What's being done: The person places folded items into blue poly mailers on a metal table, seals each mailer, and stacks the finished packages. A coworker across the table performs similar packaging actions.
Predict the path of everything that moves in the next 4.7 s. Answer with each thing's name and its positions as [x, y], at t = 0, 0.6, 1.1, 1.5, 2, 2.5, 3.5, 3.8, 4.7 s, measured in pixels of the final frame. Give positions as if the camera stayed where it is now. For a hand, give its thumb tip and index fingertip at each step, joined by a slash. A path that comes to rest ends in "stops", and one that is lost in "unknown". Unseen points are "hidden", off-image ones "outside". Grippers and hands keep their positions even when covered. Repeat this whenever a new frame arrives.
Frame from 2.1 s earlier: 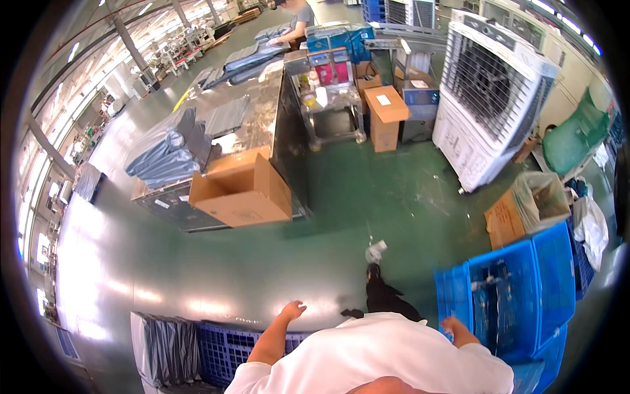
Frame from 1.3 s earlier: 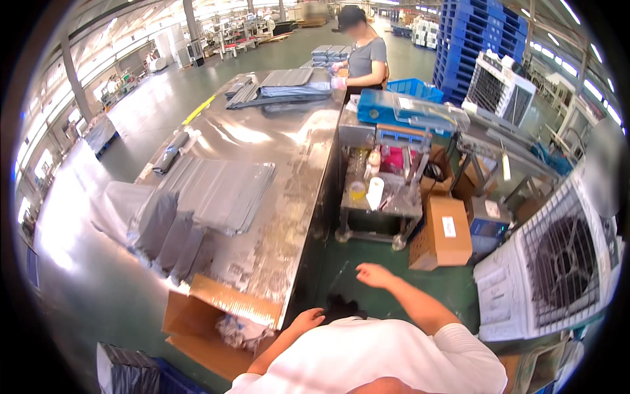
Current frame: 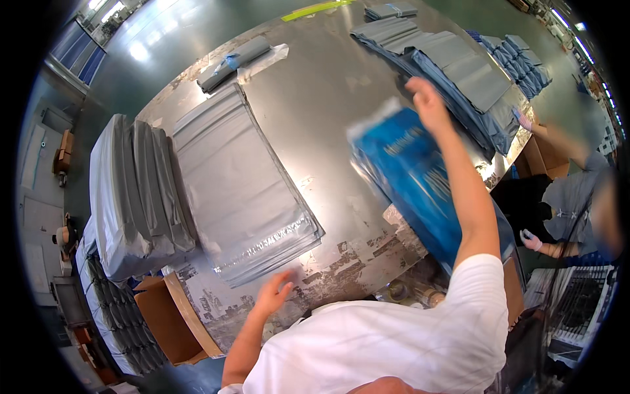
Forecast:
blue Manhua tissue pack: [423, 182] [345, 114] [356, 130] [376, 158] [394, 175] [392, 172] [353, 229] [286, 273] [275, 298]
gray poly mailer: [244, 187] [244, 187] [244, 187] [244, 187] [244, 187] [244, 187] [244, 187] [244, 187] [225, 180]
left hand: [286, 287]/[285, 275] [324, 217]/[322, 206] [329, 205]/[330, 207] [318, 220]/[319, 228] [320, 219]/[323, 227] [323, 221]/[324, 227] [339, 278]/[320, 239] [285, 338]/[261, 310] [224, 242]/[225, 241]
right hand: [418, 108]/[415, 99] [403, 166]/[406, 158] [401, 191]/[398, 197] [431, 207]/[427, 211] [391, 231]/[389, 231] [389, 239]/[392, 236] [408, 234]/[391, 229] [353, 283]/[341, 265] [289, 205]/[288, 200]

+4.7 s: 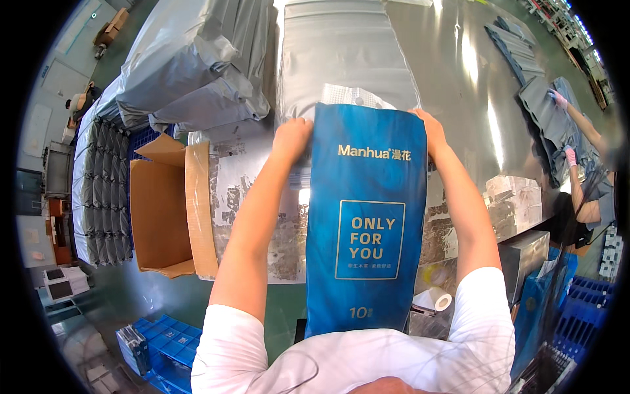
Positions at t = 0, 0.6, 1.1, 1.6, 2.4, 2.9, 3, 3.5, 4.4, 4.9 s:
gray poly mailer: [345, 64] [354, 61] [358, 163] [366, 145] [368, 153] [367, 157] [367, 157] [362, 123] [372, 95] outside
left hand: [306, 129]/[306, 129] [302, 153]/[302, 153] [301, 269]/[299, 267] [310, 269]/[302, 275] [311, 272]/[313, 279] [282, 270]/[286, 265] [282, 265]/[292, 258] [280, 209]/[279, 215] [328, 144]/[316, 114] [69, 58]/[91, 44]
right hand: [411, 124]/[410, 118] [412, 151]/[414, 153] [415, 263]/[413, 259] [416, 287]/[425, 288] [341, 280]/[341, 273] [434, 304]/[433, 295] [438, 280]/[432, 268] [437, 208]/[435, 211] [425, 160]/[405, 154] outside

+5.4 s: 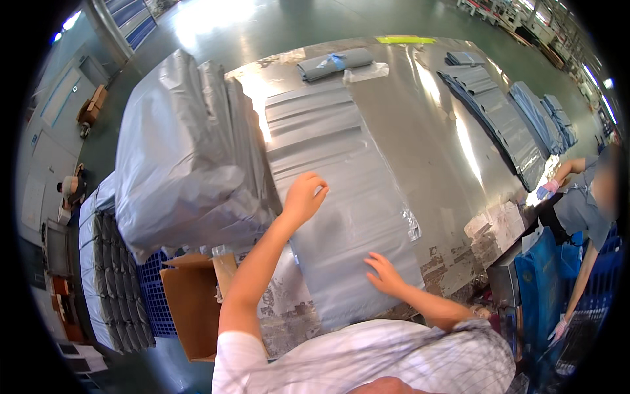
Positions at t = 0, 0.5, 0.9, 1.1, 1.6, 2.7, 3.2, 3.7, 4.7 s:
blue Manhua tissue pack: hidden [548, 303] [548, 303] [548, 303] [548, 303] [457, 173] [447, 166] [516, 184] [486, 198]
gray poly mailer: [349, 231] [348, 206] [339, 180] [349, 179] [340, 183] stops
left hand: [319, 187]/[319, 186] [303, 126]/[301, 127] [337, 170]/[338, 147] [357, 229]/[359, 206] [344, 276]/[351, 261] [398, 243]/[398, 238] [423, 240]/[420, 242] [443, 221]/[445, 223] [439, 229]/[426, 248]
right hand: [369, 274]/[368, 260] [394, 254]/[393, 240] [384, 215]/[384, 198] [386, 211]/[387, 194] [510, 249]/[511, 244] [497, 172]/[497, 171] [464, 220]/[461, 222] [512, 213]/[507, 220] [501, 243]/[504, 244]

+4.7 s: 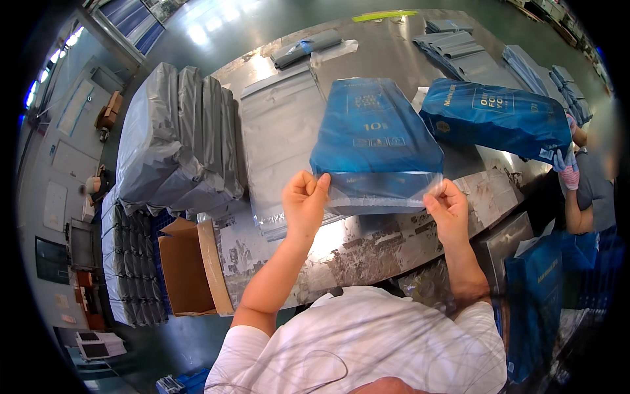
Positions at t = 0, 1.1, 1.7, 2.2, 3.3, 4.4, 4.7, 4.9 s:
blue Manhua tissue pack: [374, 138] [375, 173] [375, 183] [317, 266] [316, 258] hidden hidden hidden
gray poly mailer: [281, 153] [281, 153] [281, 153] [281, 153] [284, 142] [308, 192] [303, 198] [305, 200]
left hand: [327, 177]/[311, 195] [312, 206]/[315, 206] [340, 241]/[321, 199] [285, 298]/[283, 285] [260, 194]/[259, 192] [294, 281]/[290, 285] [294, 293]/[293, 296] [293, 291]/[295, 295]
right hand: [426, 198]/[433, 199] [432, 185]/[426, 184] [418, 213]/[407, 205] [363, 267]/[361, 260] [345, 163]/[345, 161] [379, 262]/[388, 264] [348, 299]/[355, 296] [286, 288]/[288, 284]

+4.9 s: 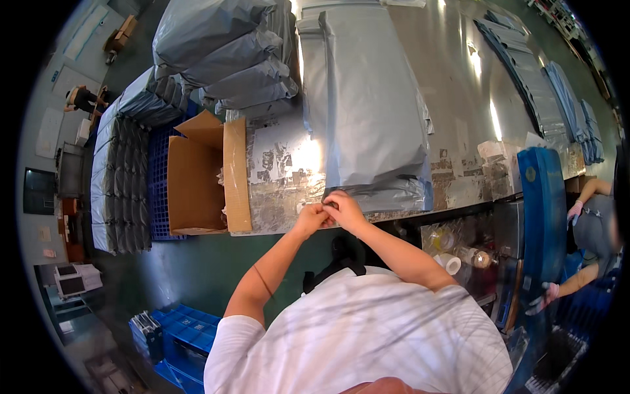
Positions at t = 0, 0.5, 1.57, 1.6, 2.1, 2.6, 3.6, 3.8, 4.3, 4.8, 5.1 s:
gray poly mailer: [207, 30] [207, 30] [207, 30] [207, 30] [207, 30] [207, 30] [207, 30] [207, 30] [207, 30] [217, 13] outside
gray poly mailer: [374, 110] [375, 110] [372, 87] [371, 88] [358, 86] [371, 37] [188, 12] [193, 11] [181, 6] outside outside
stack of filled gray mailers: [254, 77] [254, 77] [254, 77] [254, 77] [254, 77] [254, 77] [254, 77] [254, 77] [254, 77] [257, 45] [260, 21]
left hand: [329, 213]/[331, 218] [331, 209]/[332, 215] [303, 146]/[303, 158] [300, 139]/[301, 154] [313, 124]/[311, 120] [351, 60]/[333, 28] [135, 52]/[148, 47] [138, 47]/[149, 45] [213, 102]/[222, 113] [225, 79]/[241, 81] [226, 44]/[240, 51]
right hand: [329, 205]/[331, 201] [346, 195]/[345, 193] [431, 143]/[432, 151] [431, 137]/[431, 148] [407, 118]/[411, 111] [415, 87]/[396, 85] outside [227, 3]/outside [316, 110]/[320, 89] [376, 141]/[376, 120] [368, 140]/[367, 120]

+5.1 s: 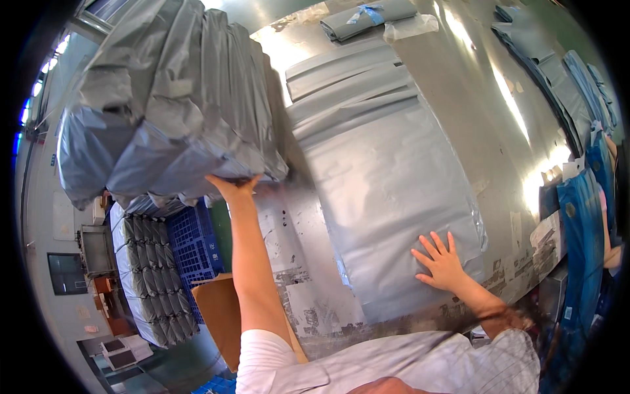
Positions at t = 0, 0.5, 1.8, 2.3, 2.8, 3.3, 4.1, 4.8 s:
blue Manhua tissue pack: [581, 244] [581, 244] [529, 174] [539, 184] [573, 292] [552, 287] [439, 277] [430, 302]
gray poly mailer: [162, 118] [165, 67] [165, 67] [165, 67] [165, 67] [165, 67] [165, 67] hidden
gray poly mailer: [106, 108] [129, 50] [129, 50] [129, 50] [129, 50] [129, 50] [129, 50] hidden
gray poly mailer: [394, 207] [387, 196] [390, 192] [390, 192] [390, 192] [390, 192] [390, 192] [385, 178]
stack of filled gray mailers: [236, 118] [224, 94] stops
left hand: [204, 176]/[227, 168] [316, 166]/[309, 153] [487, 217]/[483, 207] [495, 231]/[495, 232] [557, 335]/[551, 340] [541, 350]/[534, 356] [401, 392]/[398, 390] [365, 264]/[367, 258]
right hand: [419, 276]/[416, 252] [418, 272]/[414, 246] [569, 223]/[564, 224] [525, 273]/[525, 275] unknown

